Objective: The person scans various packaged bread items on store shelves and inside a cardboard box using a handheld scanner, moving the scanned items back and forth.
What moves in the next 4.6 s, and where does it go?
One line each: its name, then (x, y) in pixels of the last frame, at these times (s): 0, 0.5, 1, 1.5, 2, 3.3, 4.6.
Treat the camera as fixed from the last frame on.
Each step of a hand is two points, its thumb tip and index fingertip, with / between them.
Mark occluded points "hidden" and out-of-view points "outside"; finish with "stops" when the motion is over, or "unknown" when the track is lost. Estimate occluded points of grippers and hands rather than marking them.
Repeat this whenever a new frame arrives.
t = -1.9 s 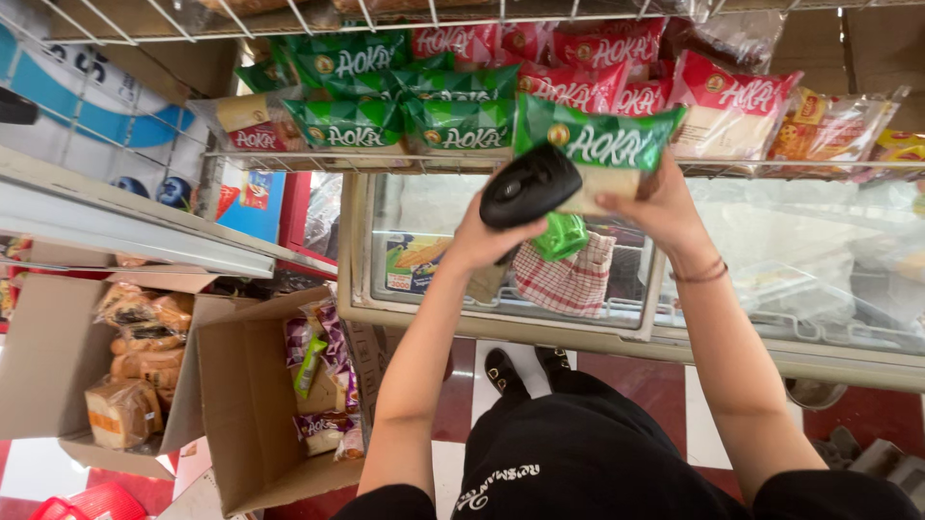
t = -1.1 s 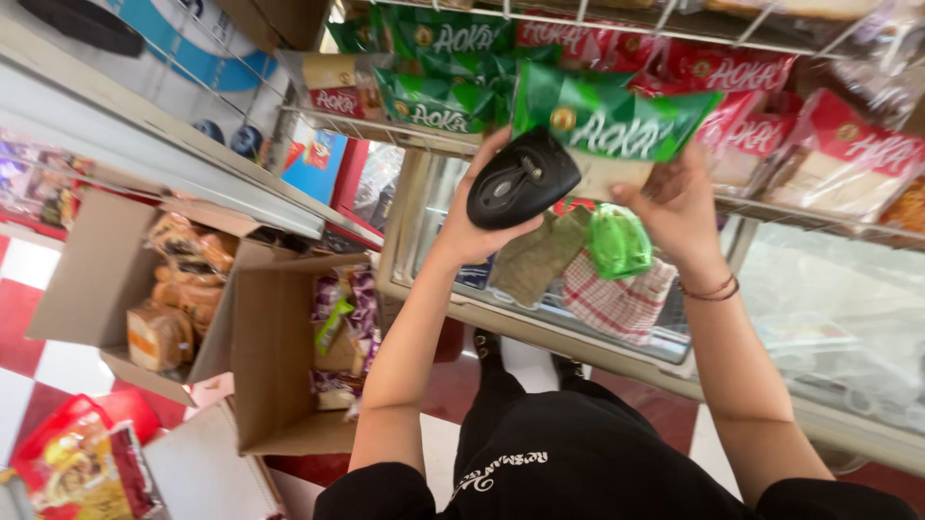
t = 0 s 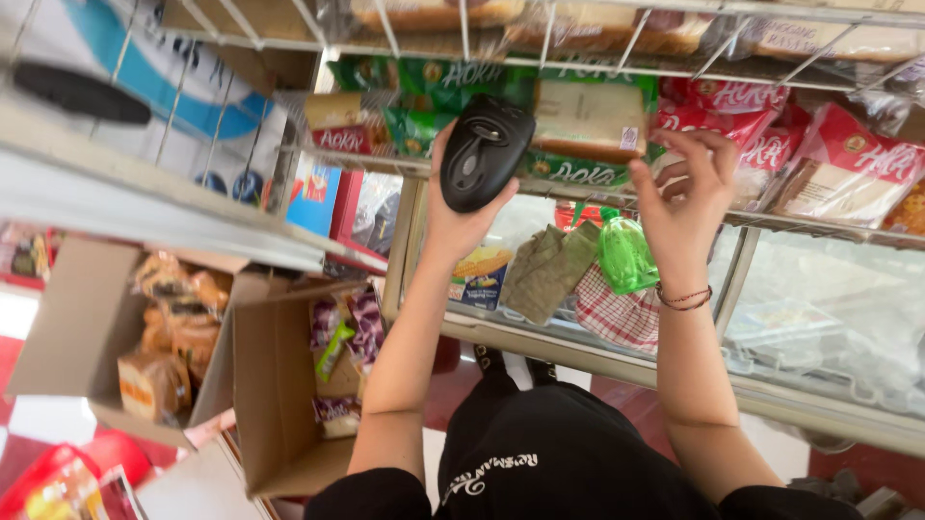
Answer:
black handheld barcode scanner: (484, 152) (405, 351) (313, 407) (349, 351) (338, 348) (353, 364) (401, 373)
purple Aoka bread pack: hidden (361, 295) (361, 295) (363, 307) (379, 312) (411, 264) (480, 318)
left hand: (513, 185)/(472, 131) (424, 359)/(413, 354) (329, 403)/(321, 404) (358, 355)/(359, 352) (352, 353)/(349, 350) (368, 378)/(358, 370) (432, 413)/(421, 348)
right hand: (631, 169)/(653, 143) (463, 309)/(456, 296) (344, 330)/(337, 324) (350, 329)/(353, 318) (379, 319)/(376, 301) (409, 274)/(408, 253) (512, 284)/(495, 264)

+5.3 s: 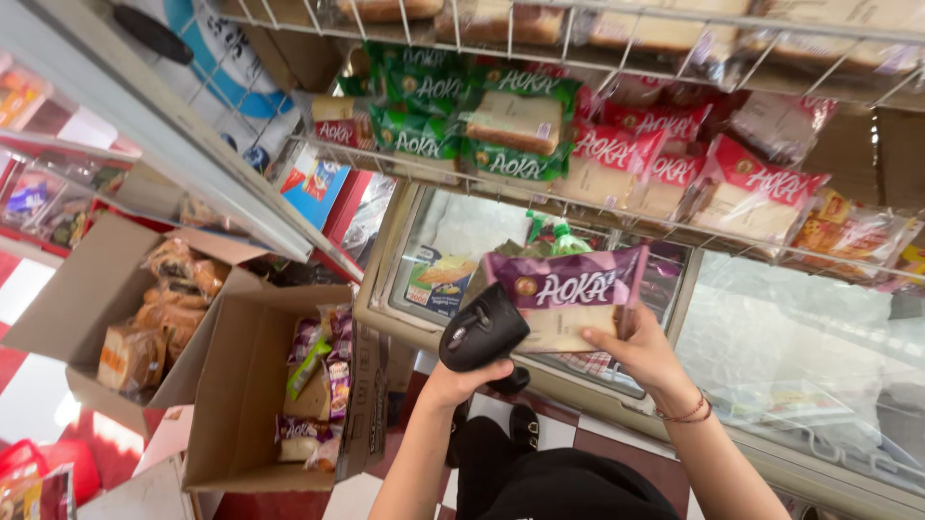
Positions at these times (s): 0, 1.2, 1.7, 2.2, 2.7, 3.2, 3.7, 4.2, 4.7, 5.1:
black handheld barcode scanner: (483, 328) outside outside outside outside outside outside outside (632, 33) (447, 352)
purple Aoka bread pack: (565, 298) outside outside outside outside outside outside outside outside hidden
left hand: (511, 368)/(504, 307) (648, 52)/outside (653, 50)/outside (657, 45)/outside (648, 47)/outside (646, 45)/outside (633, 61)/outside (626, 72)/outside (598, 125)/(624, 3) (466, 382)/(457, 369)
right hand: (586, 333)/(589, 301) outside outside outside outside outside outside outside outside (581, 295)/(601, 273)

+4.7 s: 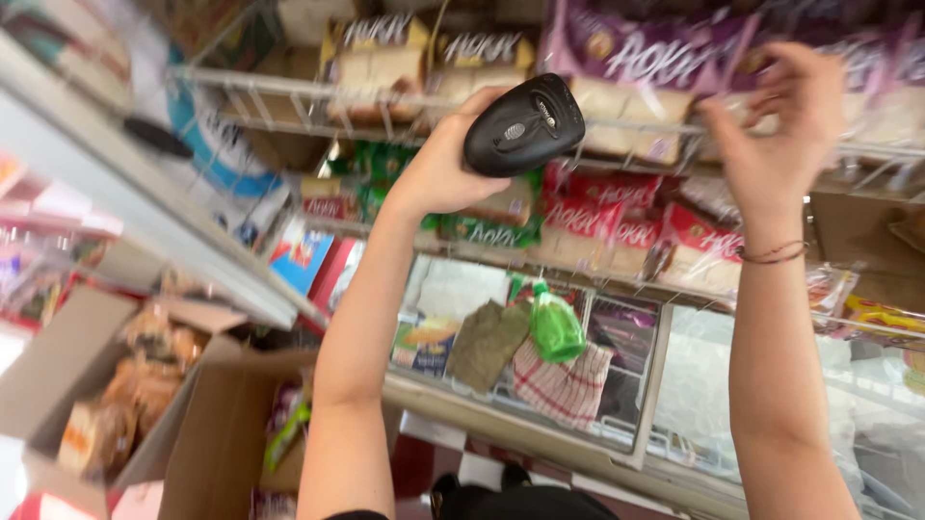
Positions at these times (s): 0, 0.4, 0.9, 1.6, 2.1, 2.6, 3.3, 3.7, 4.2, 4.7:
black handheld barcode scanner: (523, 127) (398, 394) (272, 506) (319, 446) (317, 436) (251, 453) (219, 453) (301, 445) (381, 463) (399, 470)
purple Aoka bread pack: hidden (327, 403) (327, 403) (356, 428) (367, 430) (305, 459) (300, 431) (374, 389) (450, 374) (454, 391)
left hand: (505, 188)/(516, 108) (413, 424)/(406, 412) (291, 513)/(279, 510) (325, 452)/(327, 453) (325, 445)/(325, 440) (255, 479)/(256, 456) (243, 474)/(234, 446) (316, 475)/(307, 438) (399, 477)/(389, 468) (422, 487)/(403, 459)
right hand: (706, 117)/(761, 73) (518, 341)/(534, 320) (340, 447)/(335, 432) (351, 460)/(353, 449) (366, 457)/(369, 451) (309, 414)/(308, 416) (314, 415)/(310, 406) (369, 401)/(371, 377) (447, 390)/(452, 370) (456, 412)/(467, 390)

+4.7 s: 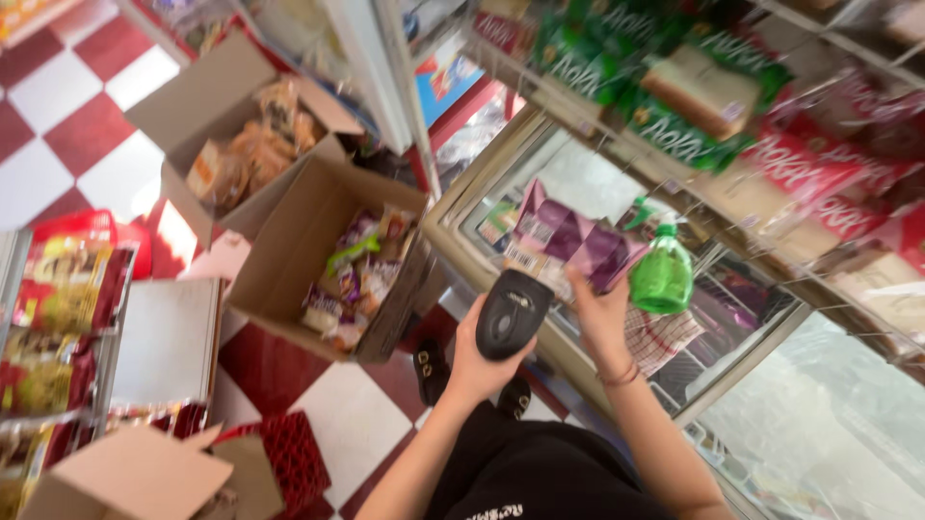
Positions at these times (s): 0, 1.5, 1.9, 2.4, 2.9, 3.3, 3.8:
black handheld barcode scanner: (512, 313) (460, 247) (581, 248) outside outside outside outside
purple Aoka bread pack: (568, 246) (538, 248) (659, 254) outside outside outside outside
left hand: (534, 336)/(517, 303) (463, 292)/(481, 244) (567, 288)/(599, 230) outside outside outside outside
right hand: (571, 269)/(588, 249) (557, 268)/(593, 236) (655, 298)/(711, 250) outside unknown

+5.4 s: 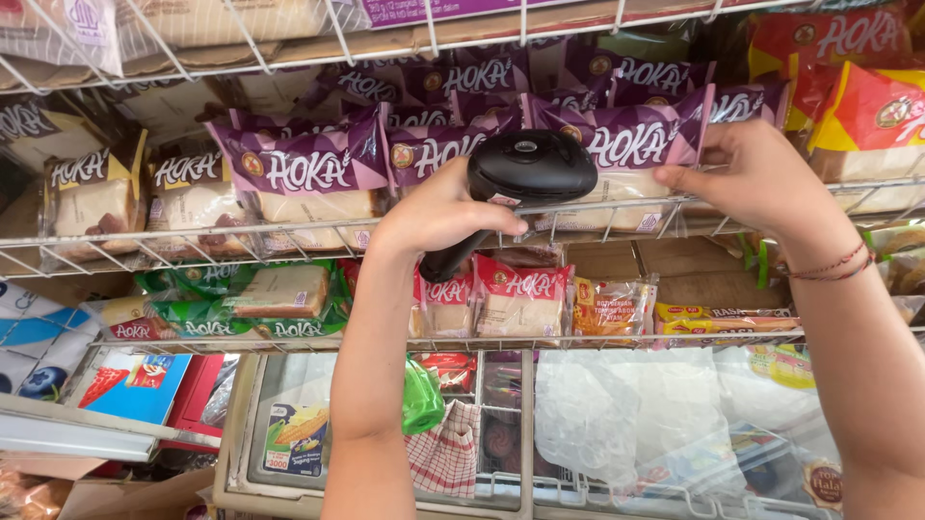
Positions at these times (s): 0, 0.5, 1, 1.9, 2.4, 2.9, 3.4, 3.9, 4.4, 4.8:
black handheld barcode scanner: (529, 170) (555, 169) (393, 442) (147, 512) (233, 505) (276, 494) (249, 489) outside outside outside
purple Aoka bread pack: (619, 159) (656, 152) hidden hidden hidden hidden hidden hidden hidden hidden
purple Aoka bread pack: hidden hidden hidden (271, 497) (271, 497) (305, 515) (293, 511) (199, 513) (168, 491) (207, 429)
left hand: (517, 228)/(529, 190) (544, 235)/(547, 179) (400, 478)/(396, 451) (162, 519)/(158, 516) (241, 513)/(243, 512) (277, 507)/(281, 504) (253, 498)/(254, 493) outside/(168, 514) outside outside
right hand: (664, 175)/(669, 163) (706, 146)/(744, 105) unknown

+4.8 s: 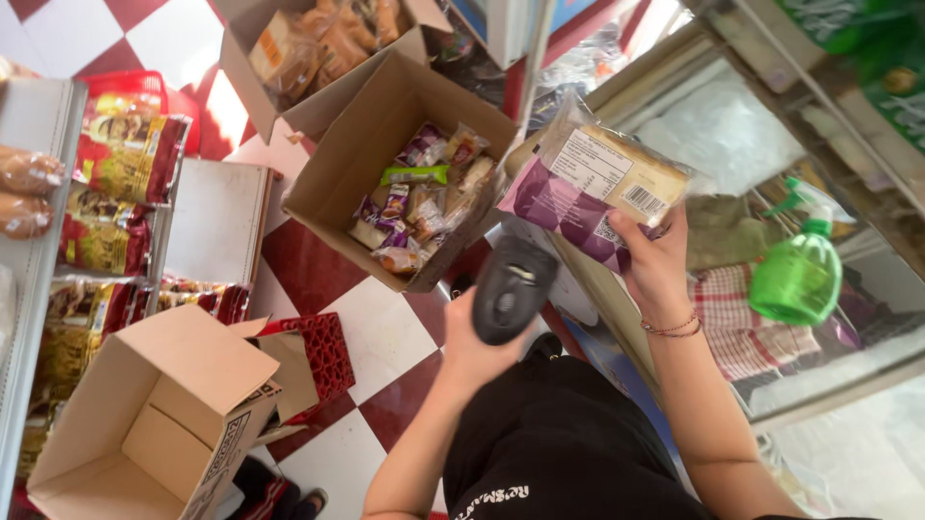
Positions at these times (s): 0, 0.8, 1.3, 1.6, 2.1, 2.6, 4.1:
black handheld barcode scanner: (513, 289) (661, 338) (597, 276) (573, 285) (619, 224) (717, 248) hidden
purple Aoka bread pack: (596, 188) (673, 254) (705, 286) (723, 317) (758, 253) (892, 305) hidden
left hand: (532, 313)/(516, 289) (666, 381)/(680, 339) (607, 340)/(626, 262) (569, 356)/(628, 262) (606, 297)/(660, 227) (708, 332)/(824, 201) unknown
right hand: (611, 217)/(638, 175) (668, 288)/(688, 249) (710, 300)/(766, 259) (721, 326)/(746, 270) (869, 299)/(905, 210) (861, 335)/outside unknown

